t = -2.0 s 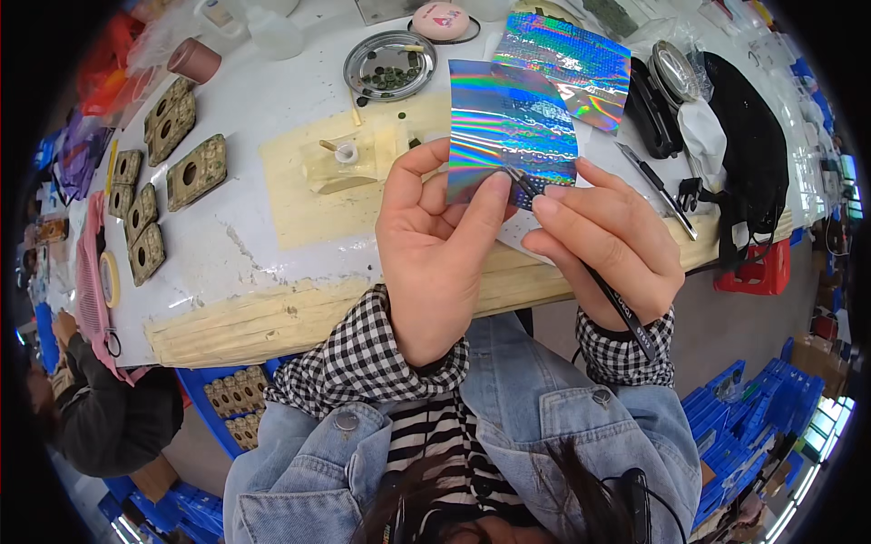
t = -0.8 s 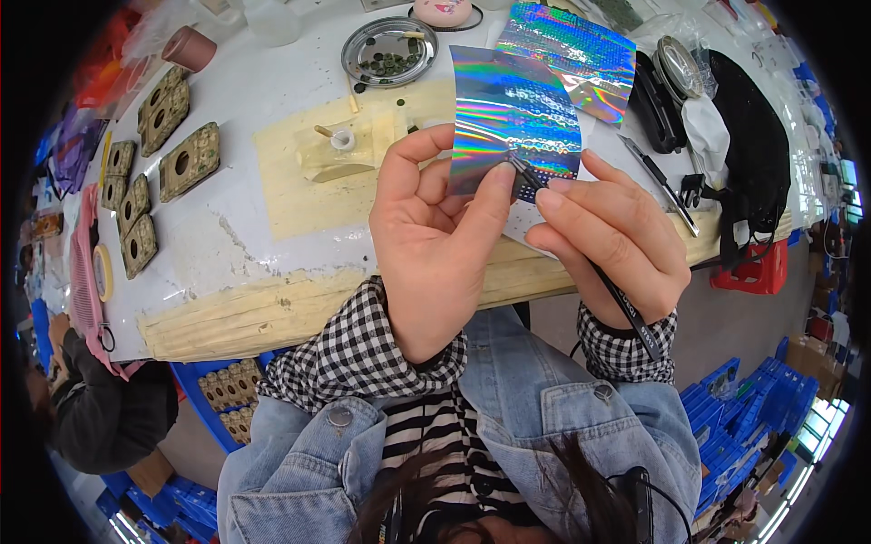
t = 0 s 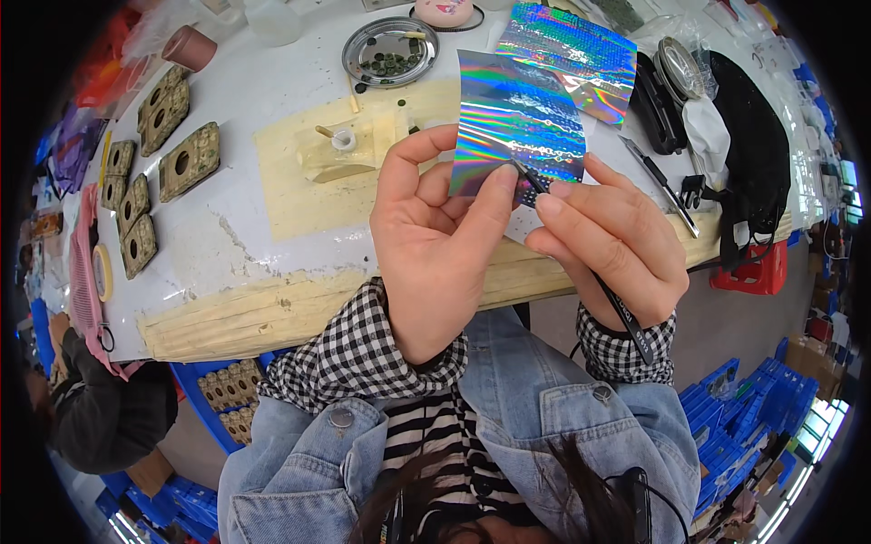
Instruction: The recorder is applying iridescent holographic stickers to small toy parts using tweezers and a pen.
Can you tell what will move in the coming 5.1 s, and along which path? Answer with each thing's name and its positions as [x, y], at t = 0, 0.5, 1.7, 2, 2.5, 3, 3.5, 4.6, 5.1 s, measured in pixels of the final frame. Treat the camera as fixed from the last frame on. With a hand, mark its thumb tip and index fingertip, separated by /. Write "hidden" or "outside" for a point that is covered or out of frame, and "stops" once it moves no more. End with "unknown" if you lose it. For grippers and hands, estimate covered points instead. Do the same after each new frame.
black tweezers: [588, 262] hidden [651, 245] [636, 242] [647, 233] [601, 266] [596, 263] [582, 263] [587, 263]

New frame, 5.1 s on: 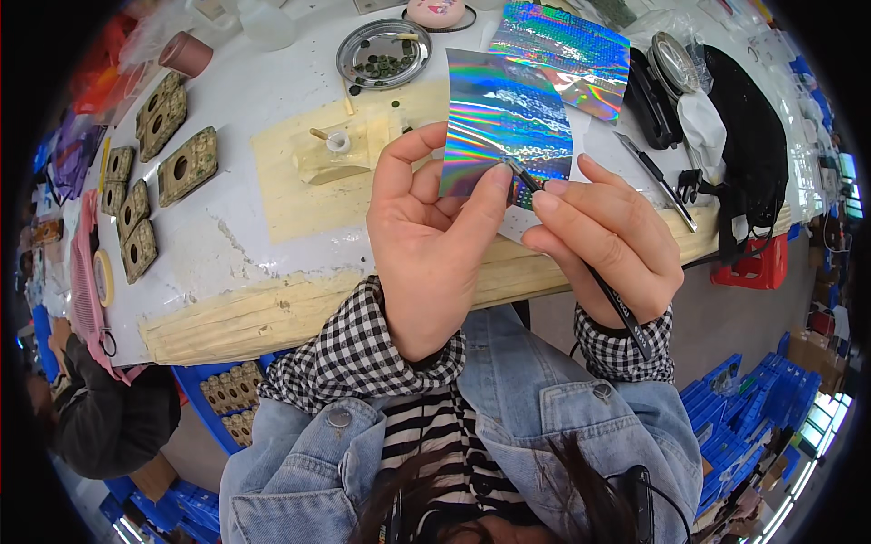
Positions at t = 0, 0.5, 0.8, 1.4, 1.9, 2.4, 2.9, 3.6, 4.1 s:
holographic sticker sheet: [509, 126] [509, 126] [507, 126] [515, 143] [513, 147] [521, 125] [516, 129] [520, 146] [524, 123]
black tweezers: [582, 258] [611, 235] [621, 217] [610, 256] [598, 265] [607, 262] [602, 266] [643, 253] [626, 257]
right hand: [530, 238]/[541, 200] [546, 228]/[556, 191] [556, 214]/[564, 178] [542, 254]/[571, 199] [529, 249]/[557, 204] [535, 247]/[561, 204] [530, 246]/[556, 202] [573, 254]/[616, 192] [558, 248]/[589, 190]

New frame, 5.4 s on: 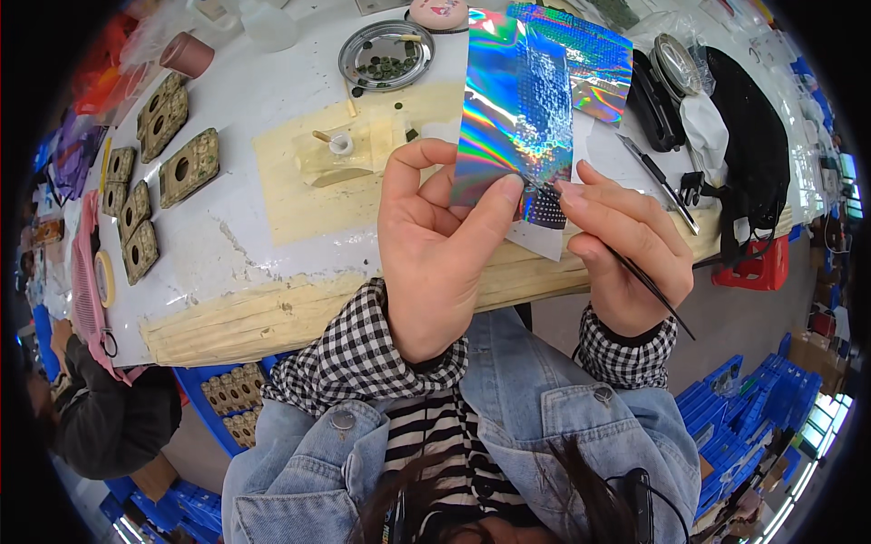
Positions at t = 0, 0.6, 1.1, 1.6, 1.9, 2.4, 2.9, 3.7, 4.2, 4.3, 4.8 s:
holographic sticker sheet: [516, 113] [509, 116] [510, 120] [506, 128] [501, 127] [510, 121] [508, 122] [501, 132] stops
black tweezers: [615, 254] [603, 261] [596, 272] [595, 271] [595, 270] [597, 276] [591, 276] [595, 272] [588, 275] stops
right hand: [560, 238]/[567, 199] [548, 243]/[555, 202] [540, 245]/[547, 205] stops

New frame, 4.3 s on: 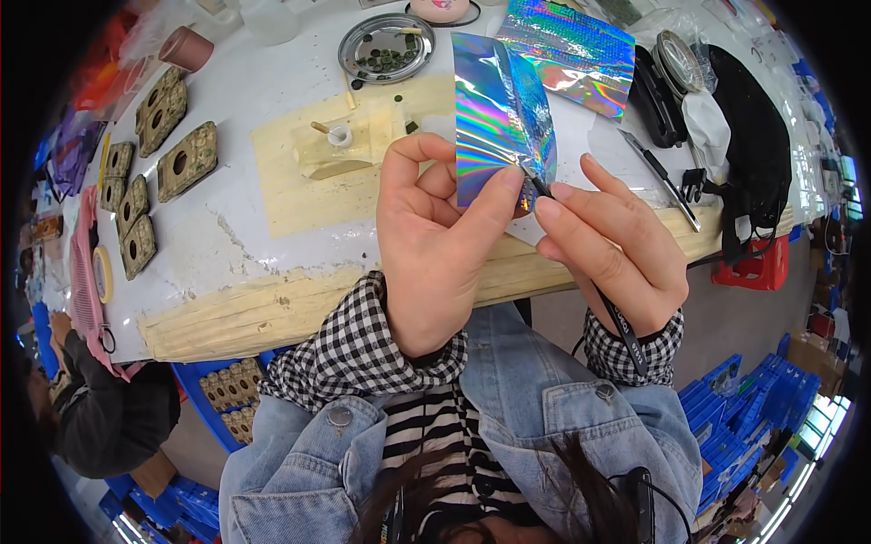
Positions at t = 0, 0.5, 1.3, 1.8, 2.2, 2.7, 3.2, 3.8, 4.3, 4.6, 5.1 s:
black tweezers: [589, 269] [591, 271] [592, 270] [594, 269] [601, 268] [639, 215] [636, 204] [635, 206] [634, 204] [634, 206] [599, 275]
right hand: [543, 245]/[542, 204] [540, 245]/[544, 203] [536, 244]/[543, 201] [537, 245]/[545, 201] [542, 248]/[549, 204] [597, 217]/[588, 180] [599, 197]/[582, 171] [596, 200]/[581, 172] [598, 199]/[579, 170] [597, 204]/[580, 174] [538, 255]/[547, 208]

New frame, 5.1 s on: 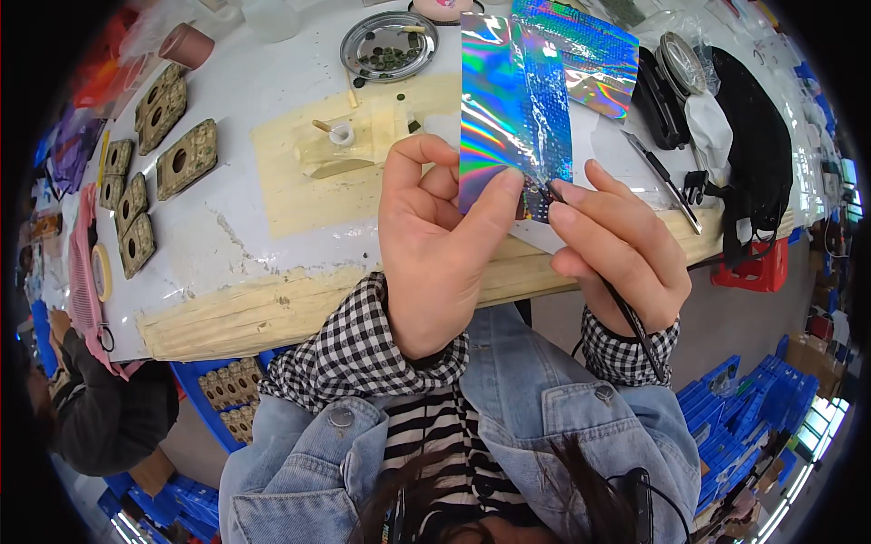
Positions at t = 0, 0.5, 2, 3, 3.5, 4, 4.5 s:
holographic sticker sheet: [514, 114] [510, 114] [504, 128] stops

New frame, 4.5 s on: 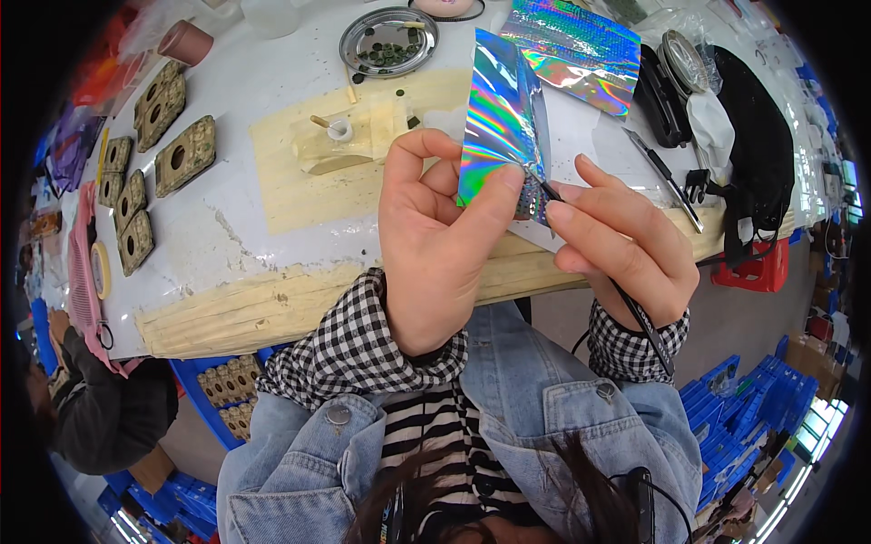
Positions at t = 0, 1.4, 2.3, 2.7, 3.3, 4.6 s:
black tweezers: [604, 269] [607, 266] [607, 267] [607, 267] [644, 268] [694, 258]
right hand: [543, 254]/[551, 207] [548, 256]/[550, 203] [546, 255]/[553, 204] [552, 259]/[556, 203] [585, 257]/[597, 203] [643, 247]/[664, 195]

